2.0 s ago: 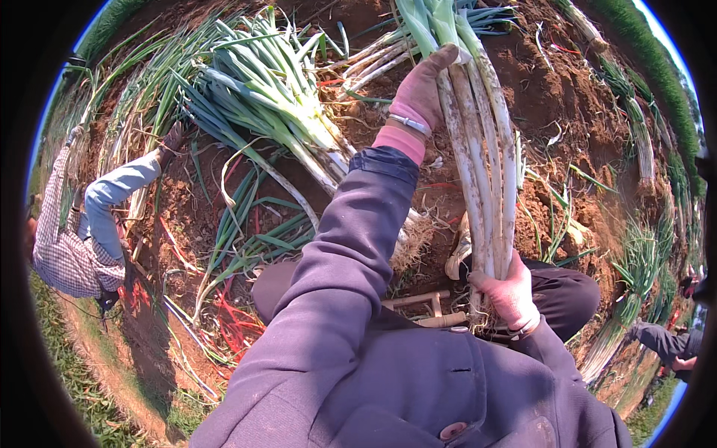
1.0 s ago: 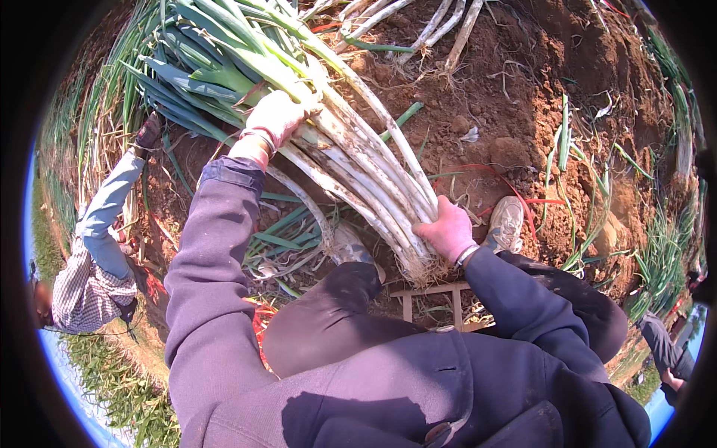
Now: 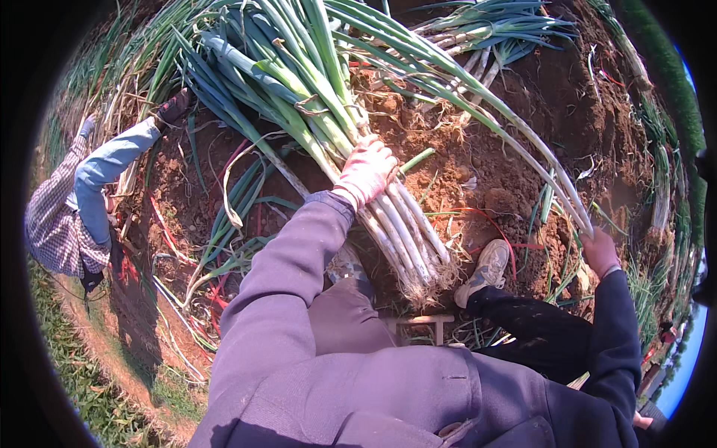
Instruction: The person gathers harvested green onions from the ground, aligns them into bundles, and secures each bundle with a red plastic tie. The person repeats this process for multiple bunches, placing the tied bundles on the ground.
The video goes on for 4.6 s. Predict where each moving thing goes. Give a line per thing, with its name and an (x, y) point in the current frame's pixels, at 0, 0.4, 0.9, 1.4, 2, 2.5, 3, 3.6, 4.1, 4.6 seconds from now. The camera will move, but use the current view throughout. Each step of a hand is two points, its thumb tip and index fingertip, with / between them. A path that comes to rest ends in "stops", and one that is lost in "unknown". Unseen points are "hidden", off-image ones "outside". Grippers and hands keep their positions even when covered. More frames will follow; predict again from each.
bunch of green onions: (342, 146) (344, 138) (361, 131) (342, 144) (344, 125) (350, 131) (363, 146) (356, 141) stops
pair of thin green onions: (499, 121) (573, 234) hidden hidden hidden hidden hidden hidden hidden hidden
single thick green onion: (479, 69) (479, 69) (479, 69) (479, 69) (479, 69) (479, 69) (479, 69) (479, 69) (501, 67) (519, 114)
left hand: (393, 171)/(390, 167) (405, 172)/(402, 168) (418, 170)/(415, 167) (396, 174)/(393, 169) (369, 109)/(373, 97) (394, 157)/(390, 149) (402, 172)/(399, 158) (412, 203)/(409, 195) (411, 210)/(411, 197) (414, 192)/(414, 178)
right hand: (582, 237)/(583, 238) (660, 244)/(656, 245) unknown

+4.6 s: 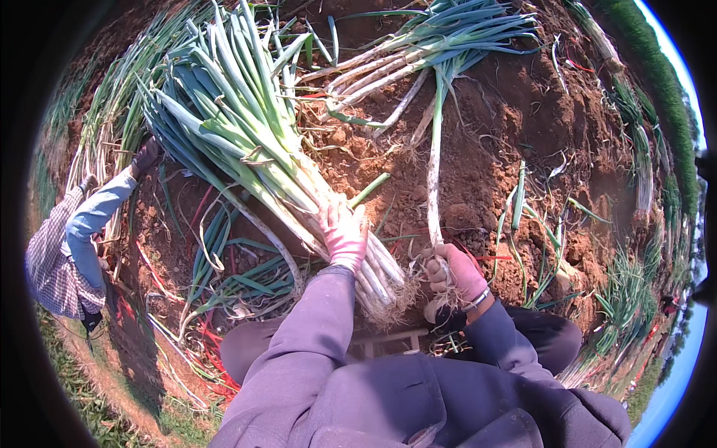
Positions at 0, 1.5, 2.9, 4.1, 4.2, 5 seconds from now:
bunch of green onions: (303, 193) (303, 193) (290, 182) (280, 171) (278, 173) (291, 185)
single thick green onion: (437, 134) (295, 161) (290, 163) (312, 147) (312, 149) hidden
left hand: (364, 220)/(361, 207) (327, 213)/(332, 200) (343, 210)/(336, 195) (272, 141)/(288, 137) (277, 136)/(286, 136) (354, 212)/(359, 195)
right hand: (436, 247)/(426, 254) (375, 271)/(384, 257) (380, 263)/(392, 243) (345, 292)/(374, 246) (345, 289)/(375, 243) (346, 291)/(377, 241)

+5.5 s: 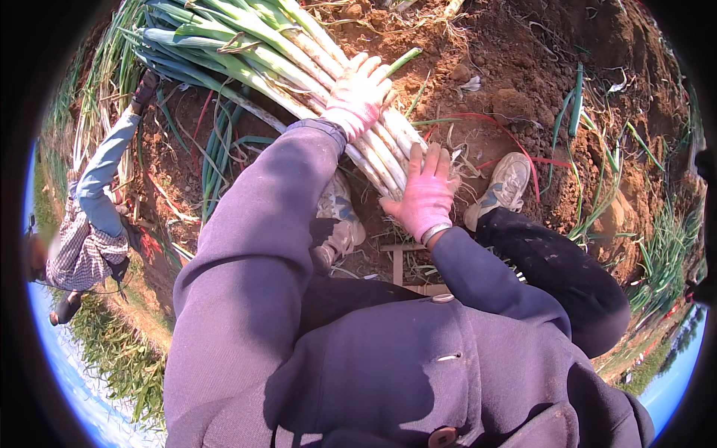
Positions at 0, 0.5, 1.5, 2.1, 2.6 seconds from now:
bunch of green onions: (311, 81) (299, 88) (373, 111) (370, 118) (377, 119)
red plastic tie: (501, 127) (501, 127) (501, 127) (501, 127) (467, 110)
left hand: (388, 93)/(387, 79) (408, 159)/(415, 141) (423, 204)/(423, 194) (412, 212)/(414, 202) (416, 234)/(411, 230)
right hand: (387, 204)/(419, 149) (380, 216)/(415, 172) (430, 190)/(455, 125) (424, 190)/(450, 129) (425, 191)/(448, 127)

